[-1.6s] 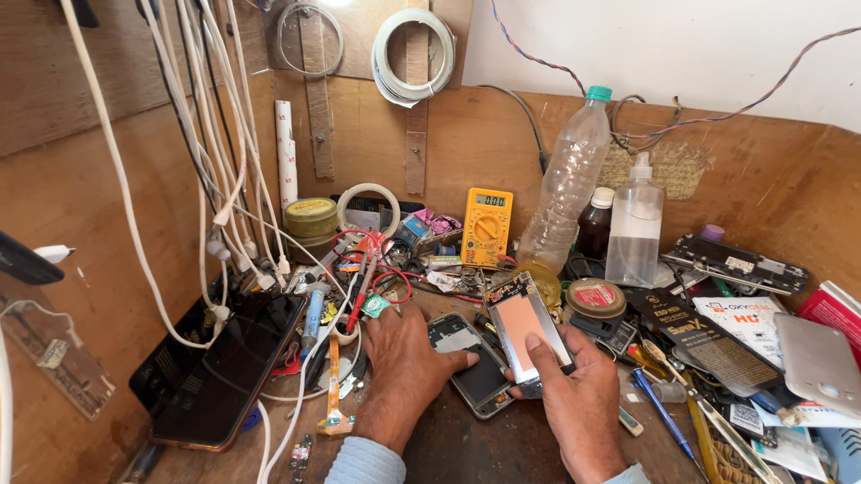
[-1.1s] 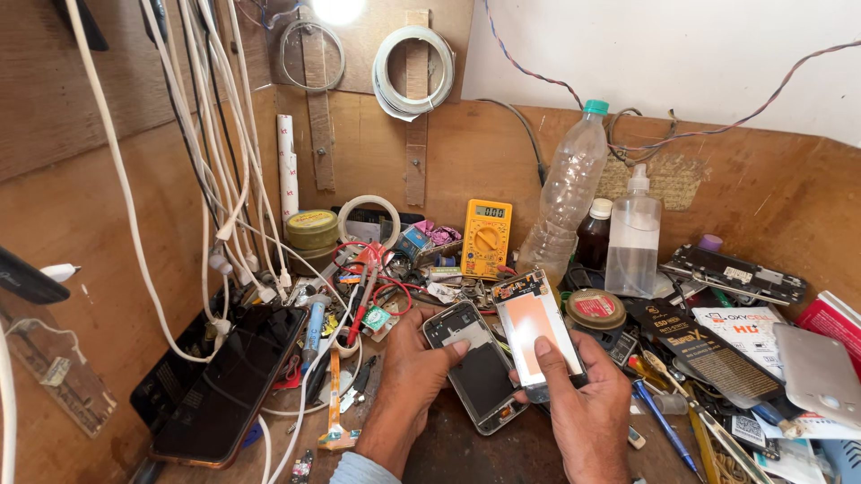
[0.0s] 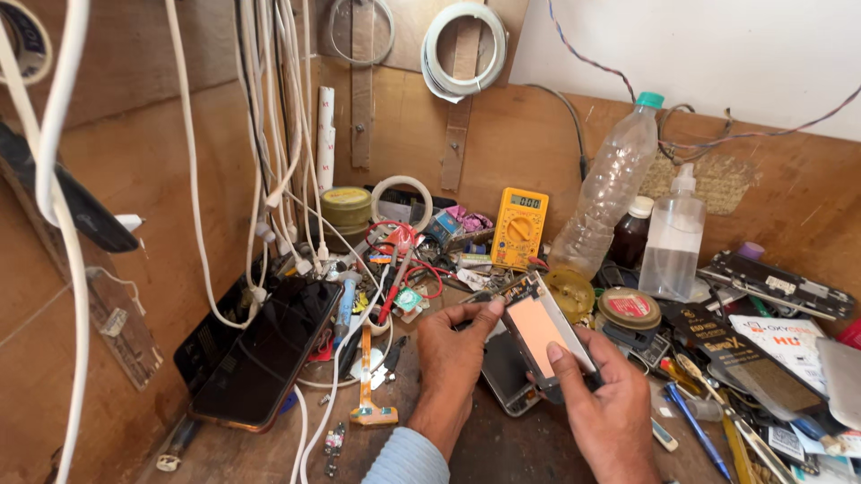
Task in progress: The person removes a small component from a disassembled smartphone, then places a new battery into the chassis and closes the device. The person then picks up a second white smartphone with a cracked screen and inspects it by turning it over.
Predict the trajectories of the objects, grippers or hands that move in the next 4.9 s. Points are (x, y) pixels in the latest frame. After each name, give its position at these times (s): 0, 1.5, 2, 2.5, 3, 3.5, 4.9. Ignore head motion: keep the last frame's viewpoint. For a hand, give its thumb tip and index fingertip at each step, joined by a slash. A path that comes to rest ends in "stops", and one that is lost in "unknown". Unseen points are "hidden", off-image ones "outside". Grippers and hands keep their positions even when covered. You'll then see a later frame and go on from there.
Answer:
smartphone chassis with open back: (503, 366) (507, 359) (511, 358) (510, 355) (512, 351) (509, 353) (506, 341)
cracked white phone screen panel: (545, 333) (538, 326) (527, 330) (526, 337) (523, 340) (511, 344) (506, 335)
left hand: (499, 300)/(493, 308) (483, 329)/(477, 301) (486, 326)/(482, 299) (484, 321)/(484, 300) (474, 310)/(486, 296) (456, 300)/(483, 293) (482, 308)/(484, 291)
right hand: (552, 345)/(557, 331) (551, 351)/(554, 322) (547, 356)/(541, 322) (543, 357)/(535, 328) (541, 361)/(531, 331) (526, 369)/(516, 334) (509, 376)/(498, 334)

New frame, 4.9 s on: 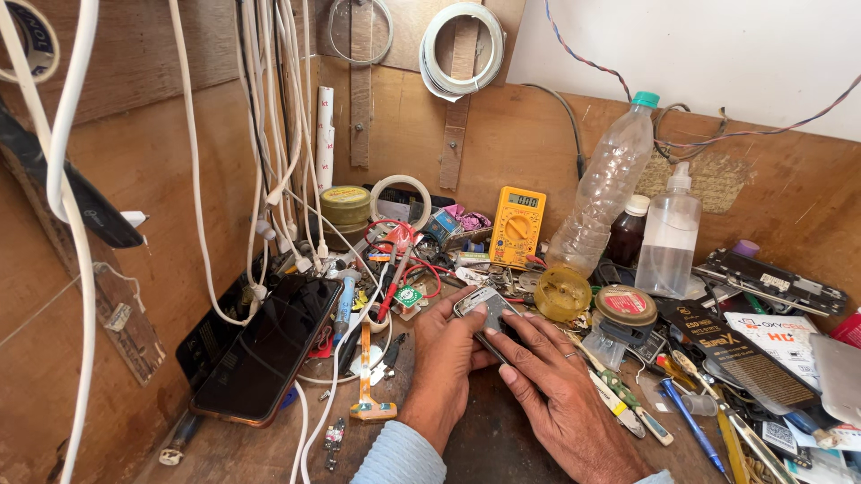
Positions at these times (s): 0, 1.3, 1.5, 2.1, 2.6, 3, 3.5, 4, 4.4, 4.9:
smartphone chassis with open back: (503, 336) (494, 327) (495, 327) (500, 336) (497, 341) (499, 344) (493, 364) (507, 388) (507, 379) (507, 381)
cracked white phone screen panel: (503, 331) (494, 323) (495, 323) (501, 332) (498, 338) (500, 341) (494, 362) (507, 387) (507, 377) (507, 378)
left hand: (479, 304)/(482, 287) (465, 300)/(456, 278) (464, 300)/(456, 280) (475, 306)/(464, 281) (466, 304)/(463, 286) (448, 300)/(464, 296) (442, 320)/(451, 320) (486, 350)/(497, 325) (496, 336)/(507, 316) (502, 338)/(504, 314)
right hand: (506, 371)/(495, 330) (541, 350)/(551, 313) (550, 347)/(543, 326) (539, 359)/(535, 345) (543, 359)/(531, 348) (544, 363)/(533, 352) (528, 374)/(522, 367) (549, 366)/(533, 363) (538, 356)/(527, 354) (540, 347)/(528, 352)

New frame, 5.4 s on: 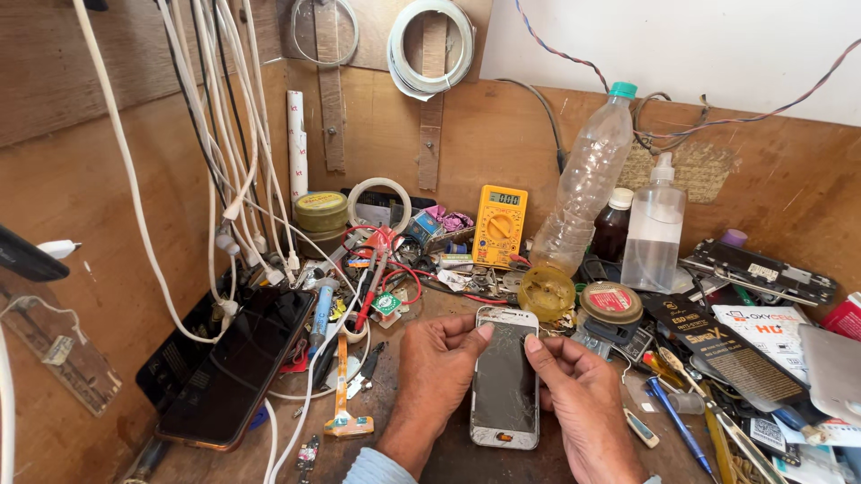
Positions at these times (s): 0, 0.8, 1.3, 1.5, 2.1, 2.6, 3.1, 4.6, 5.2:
smartphone chassis with open back: (504, 379) (514, 368) (482, 350) (481, 350) (480, 347) (492, 358) (498, 364) (501, 379) (498, 372)
cracked white phone screen panel: (504, 376) (517, 366) (487, 346) (485, 344) (484, 345) (496, 355) (498, 362) (503, 376) (498, 370)
left hand: (490, 328)/(489, 321) (471, 307)/(494, 287) (425, 291)/(448, 282) (428, 292)/(448, 281) (441, 295)/(462, 275) (464, 308)/(488, 284) (467, 302)/(501, 289) (475, 307)/(509, 309) (493, 326)/(501, 313)
right hand: (533, 343)/(524, 348) (532, 346)/(520, 341) (486, 379)/(500, 345) (483, 386)/(490, 350) (478, 391)/(490, 321) (476, 387)/(498, 308) (514, 325)/(513, 299) (500, 317)/(501, 304) (526, 301)/(531, 288)

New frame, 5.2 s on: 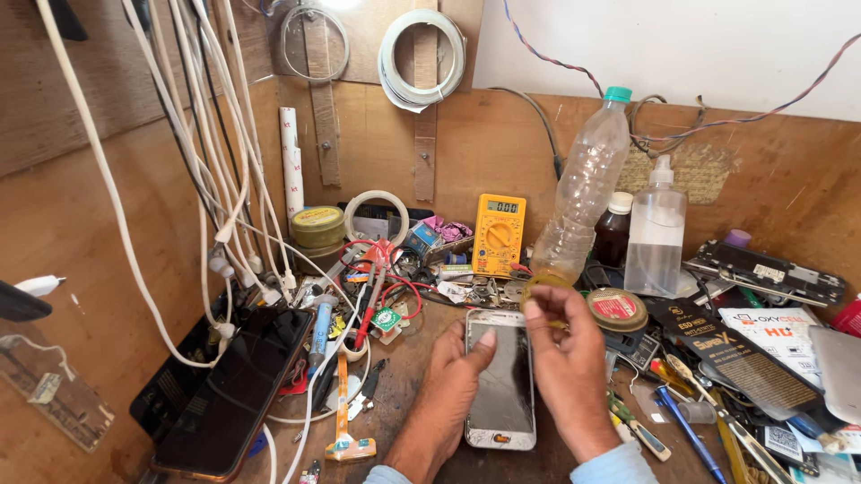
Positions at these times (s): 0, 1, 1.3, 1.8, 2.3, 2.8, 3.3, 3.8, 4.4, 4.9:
smartphone chassis with open back: (499, 380) (490, 382) (492, 382) (479, 366) (471, 353) (473, 358) (474, 356) (475, 362) (464, 346) (476, 325)
cracked white phone screen panel: (499, 378) (490, 379) (492, 379) (479, 363) (471, 352) (473, 356) (474, 353) (475, 359) (464, 343) (480, 322)
left hand: (492, 333)/(501, 320) (469, 305)/(476, 302) (476, 307)/(481, 308) (467, 316)/(459, 298) (447, 308)/(440, 294) (481, 305)/(462, 292) (471, 303)/(458, 294) (486, 306)/(465, 293) (456, 310)/(441, 289) (465, 303)/(446, 273)
right hand: (525, 307)/(530, 293) (514, 321)/(509, 320) (513, 320)/(509, 320) (497, 332)/(496, 335) (495, 344)/(490, 340) (494, 346)/(491, 347) (507, 339)/(493, 345) (502, 348)/(498, 354) (500, 354)/(495, 355) (495, 359)/(504, 342)

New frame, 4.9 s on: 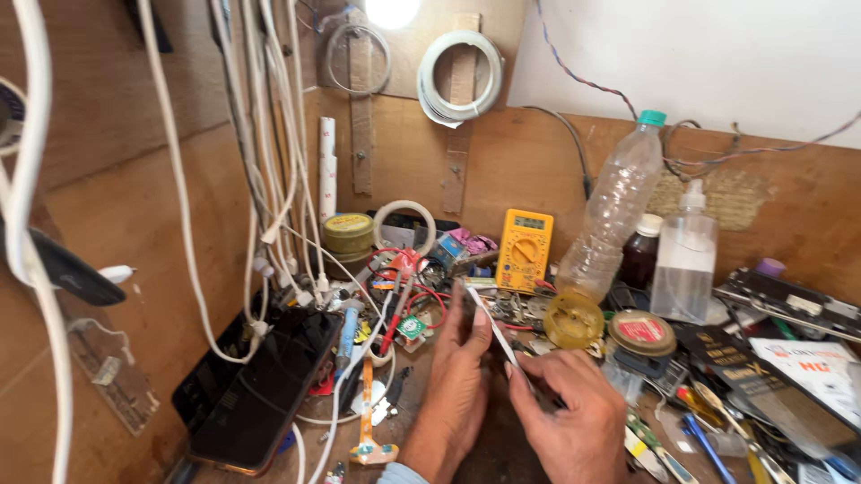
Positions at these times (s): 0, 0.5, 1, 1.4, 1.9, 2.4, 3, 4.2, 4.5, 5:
smartphone chassis with open back: (495, 339) (491, 358) (519, 381) (512, 348) (501, 352) (474, 335) (469, 342) (469, 344) (473, 343) (486, 344)
left hand: (485, 316)/(466, 285) (460, 317)/(507, 314) (477, 320)/(530, 339) (473, 326)/(482, 320) (460, 323)/(474, 323) (498, 340)/(491, 311) (493, 346)/(488, 329) (495, 351)/(491, 336) (497, 350)/(489, 332) (512, 355)/(506, 338)
right hand: (514, 374)/(524, 357) (538, 344)/(547, 339) (566, 341)/(557, 345) (573, 341)/(560, 342) (564, 344)/(547, 349) (536, 350)/(521, 358) (524, 358)/(538, 321) (522, 378)/(516, 338) (564, 338)/(558, 328) (542, 346)/(540, 340)

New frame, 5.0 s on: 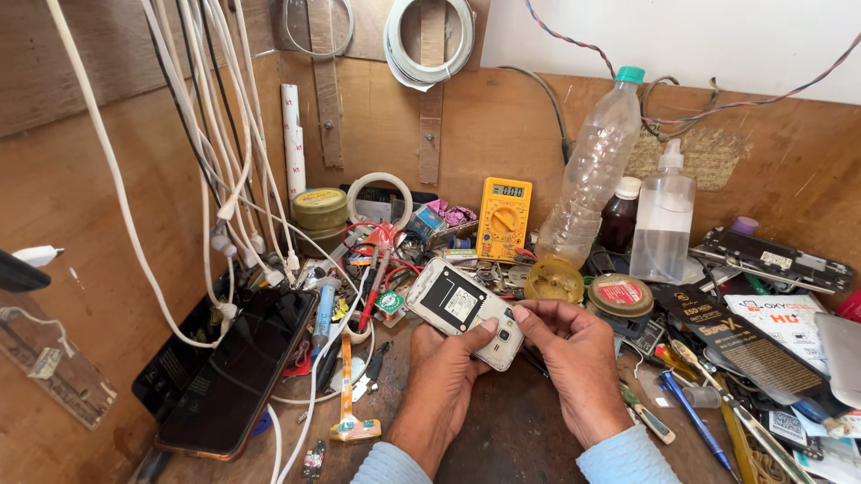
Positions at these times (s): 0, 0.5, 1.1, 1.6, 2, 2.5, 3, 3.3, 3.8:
smartphone chassis with open back: (465, 313) (467, 316) (464, 318) (464, 318) (464, 319) (466, 303) (493, 323) (504, 328) (518, 320)
left hand: (491, 322)/(485, 306) (494, 328)/(486, 312) (489, 329)/(482, 311) (491, 331)/(483, 315) (490, 331)/(479, 315) (479, 310)/(474, 294) (435, 300)/(440, 302) (457, 299)/(465, 295) (469, 314)/(474, 317)
right hand: (521, 312)/(519, 306) (515, 318)/(514, 315) (514, 323)/(513, 314) (514, 323)/(514, 318) (513, 326)/(513, 320) (519, 317)/(516, 316) (546, 306)/(532, 308) (557, 302)/(546, 303) (551, 306)/(546, 298)

